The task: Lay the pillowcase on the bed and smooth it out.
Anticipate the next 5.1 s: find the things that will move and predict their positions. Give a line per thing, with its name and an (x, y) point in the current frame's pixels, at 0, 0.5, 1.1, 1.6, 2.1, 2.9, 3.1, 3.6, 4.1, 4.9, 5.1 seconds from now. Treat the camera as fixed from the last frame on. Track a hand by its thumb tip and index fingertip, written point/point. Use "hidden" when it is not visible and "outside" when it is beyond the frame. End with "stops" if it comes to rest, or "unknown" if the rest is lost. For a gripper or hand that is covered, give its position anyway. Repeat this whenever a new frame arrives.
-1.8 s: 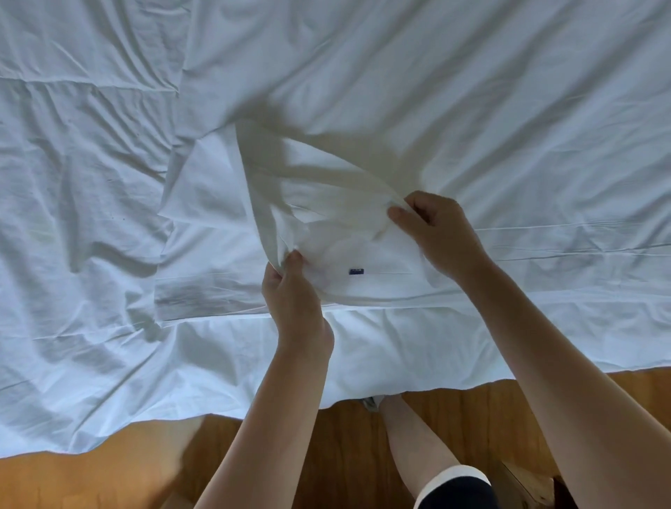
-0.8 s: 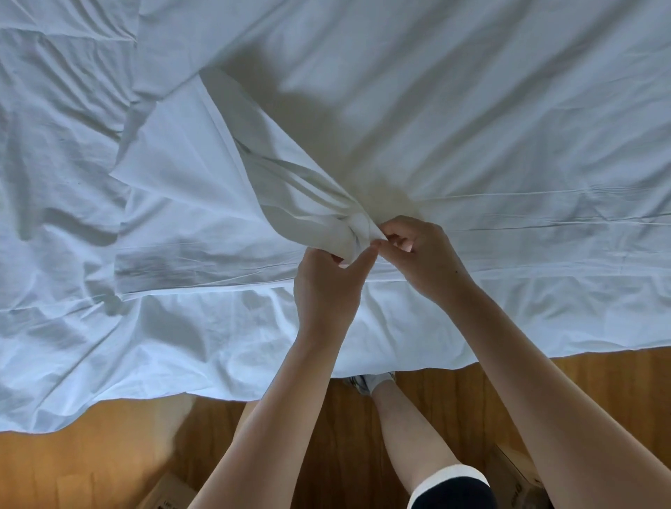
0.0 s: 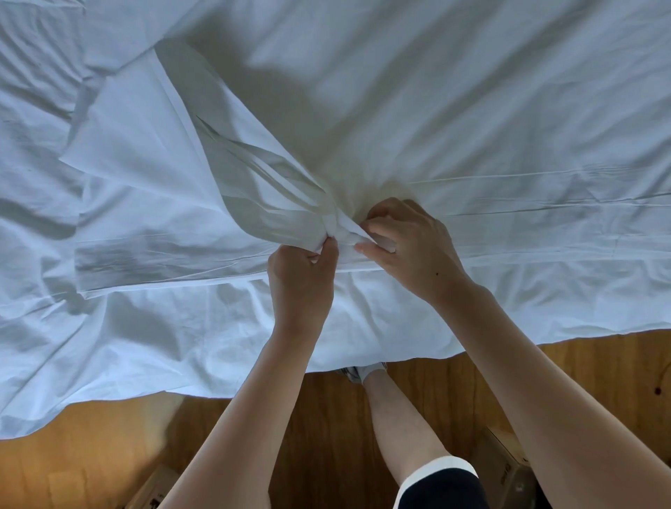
white fabric bedding cover: (367, 131) (368, 132) (365, 138) (444, 71) hidden hidden hidden hidden hidden hidden hidden
left hand: (327, 233)/(320, 265) (331, 232)/(322, 262) (366, 223)/(322, 210) (321, 236)/(327, 218) unknown
right hand: (356, 247)/(367, 239) (360, 238)/(369, 237) (412, 184)/(407, 183) (409, 198)/(446, 168) unknown

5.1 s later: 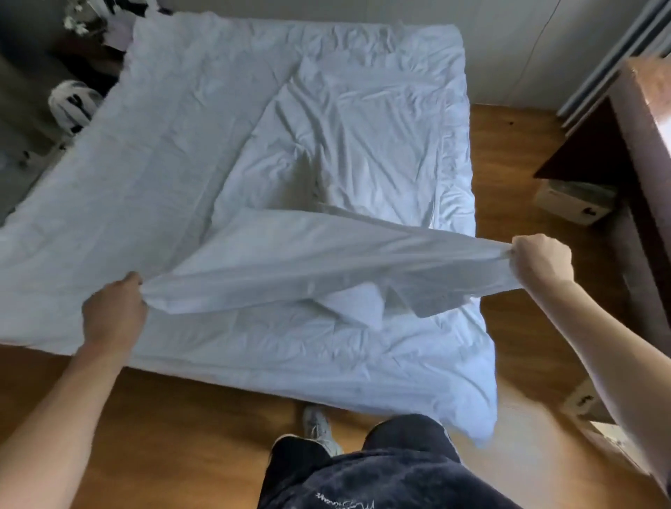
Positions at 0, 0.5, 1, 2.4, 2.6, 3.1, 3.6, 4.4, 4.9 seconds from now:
white fabric bedding cover: (335, 205) (333, 197) (333, 208) (326, 257) (338, 266) (364, 299) (337, 266) stops
left hand: (126, 305)/(133, 298) (120, 256)/(134, 248) (169, 221)/(170, 222) (354, 325)/(354, 317) (363, 323)/(362, 325) (414, 402)/(418, 405) (363, 350)/(359, 339) (191, 343)/(190, 326) (188, 350)/(193, 334)
right hand: (527, 255)/(520, 259) (515, 214)/(504, 208) (457, 250)/(459, 238) (426, 283)/(428, 291) (457, 318)/(453, 327) (502, 441)/(496, 446) (419, 362)/(431, 347) (230, 326)/(257, 311) (213, 301)/(243, 300)

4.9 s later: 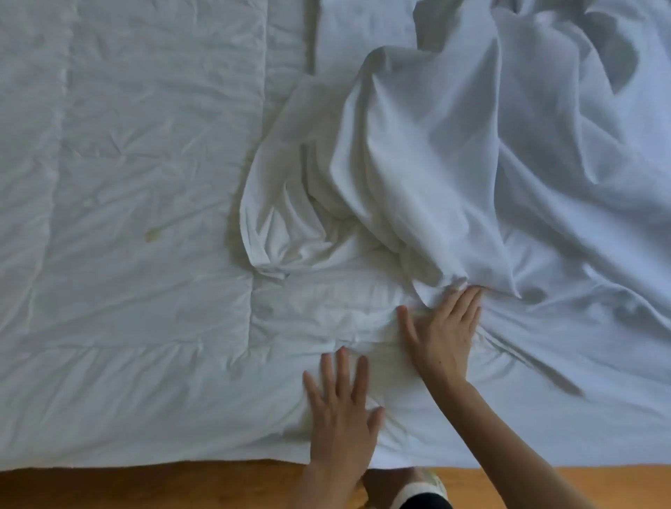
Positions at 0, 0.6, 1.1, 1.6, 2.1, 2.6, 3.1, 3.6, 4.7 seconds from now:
white fabric bedding cover: (493, 178) (493, 188) (497, 201) (516, 218) (512, 188) (519, 218) (521, 218) (513, 213) (514, 216)
left hand: (377, 412)/(356, 367) (203, 243)/(213, 242) (240, 275)/(251, 275) (236, 273)/(242, 278) (142, 122)/(134, 129) (299, 419)/(303, 424) (286, 238)/(294, 251) (397, 233)/(402, 241) (411, 258)/(397, 229)
right hand: (401, 305)/(455, 288) (242, 227)/(255, 218) (121, 367)/(150, 333) (343, 271)/(350, 284) (527, 252)/(528, 259) (282, 270)/(331, 232) (396, 282)/(387, 289) (343, 347)/(354, 310) (557, 296)/(584, 291)

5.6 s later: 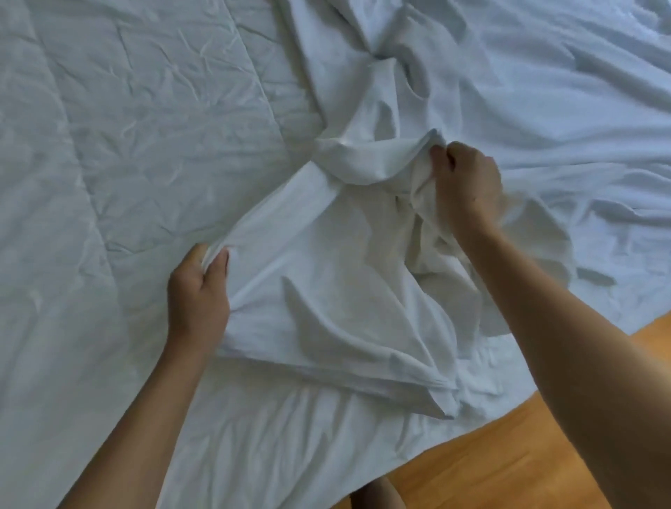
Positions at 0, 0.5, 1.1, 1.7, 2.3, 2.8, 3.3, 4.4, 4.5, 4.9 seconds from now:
white fabric bedding cover: (419, 199) (327, 225) (319, 289) (268, 364) (109, 490) (169, 444) (374, 213) (374, 213) (374, 213) (518, 197)
left hand: (223, 249)/(223, 270) outside/(5, 401) (65, 389)/(62, 413) outside outside outside outside (473, 407)/(437, 409) (490, 370)/(438, 359) (446, 331)/(417, 334)
right hand: (443, 147)/(447, 179) (502, 9)/(488, 37) (235, 422)/(249, 398) outside outside outside outside (622, 412)/(600, 412) (626, 355)/(603, 357) (631, 239)/(613, 256)

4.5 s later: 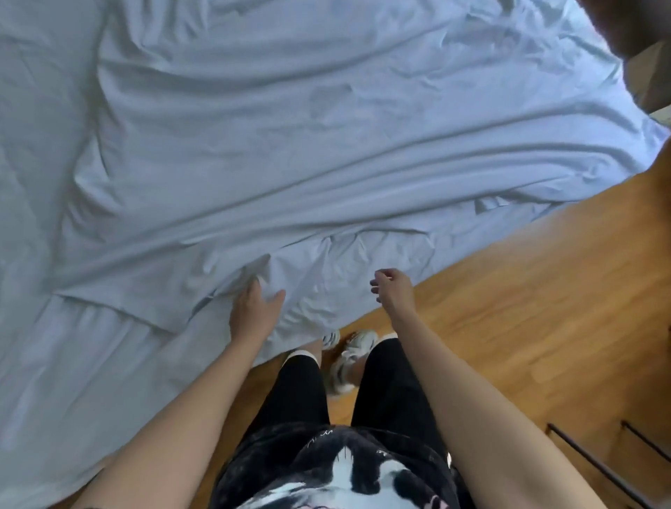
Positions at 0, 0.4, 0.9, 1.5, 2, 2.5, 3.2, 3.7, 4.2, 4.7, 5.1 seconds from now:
white fabric bedding cover: (315, 168) (341, 164) (368, 171) (349, 173) (349, 173) (506, 134) (469, 159) (322, 91) stops
left hand: (281, 289)/(261, 286) (279, 268)/(261, 271) (310, 271)/(301, 245) (388, 318)/(374, 303) (497, 224)/(480, 210) (549, 179)/(536, 162) (543, 188)/(522, 172) (570, 209)/(550, 191) outside outside outside
right hand: (377, 275)/(373, 278) (433, 191)/(431, 205) (471, 167)/(470, 173) (495, 248)/(519, 243) (588, 160)/(600, 137) (641, 118)/(647, 131) (657, 155)/(653, 156) (605, 143)/(590, 139) outside outside outside

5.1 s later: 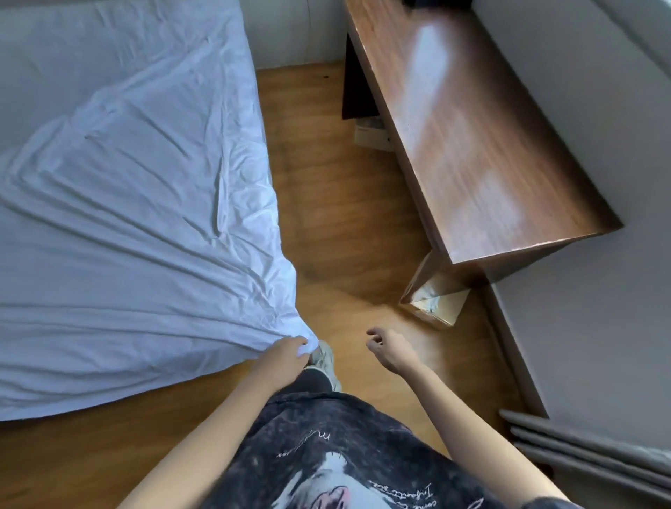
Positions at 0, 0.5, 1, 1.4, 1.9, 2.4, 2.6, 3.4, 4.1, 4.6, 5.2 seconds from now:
white fabric bedding cover: (126, 231) (126, 231) (126, 231) (126, 231) (126, 231) (126, 231) (126, 231) (107, 218) (169, 318) (169, 318) (141, 209)
left hand: (305, 351)/(305, 340) (323, 219)/(324, 220) (283, 122)/(281, 127) (248, 72)/(246, 80) (179, 59)/(176, 69) (137, 97)/(133, 107) (115, 149)/(101, 161) (91, 182)/(87, 195) (91, 178)/(89, 193) (183, 187)/(190, 203) (195, 186)/(203, 202)
right hand: (366, 340)/(367, 335) (367, 202)/(368, 203) (320, 100)/(320, 106) (272, 24)/(272, 32) (177, 21)/(180, 33) (114, 74)/(115, 86) (90, 130)/(79, 141) (52, 163)/(30, 165) (47, 146)/(27, 148) (151, 191)/(137, 199) (102, 179)/(104, 178)

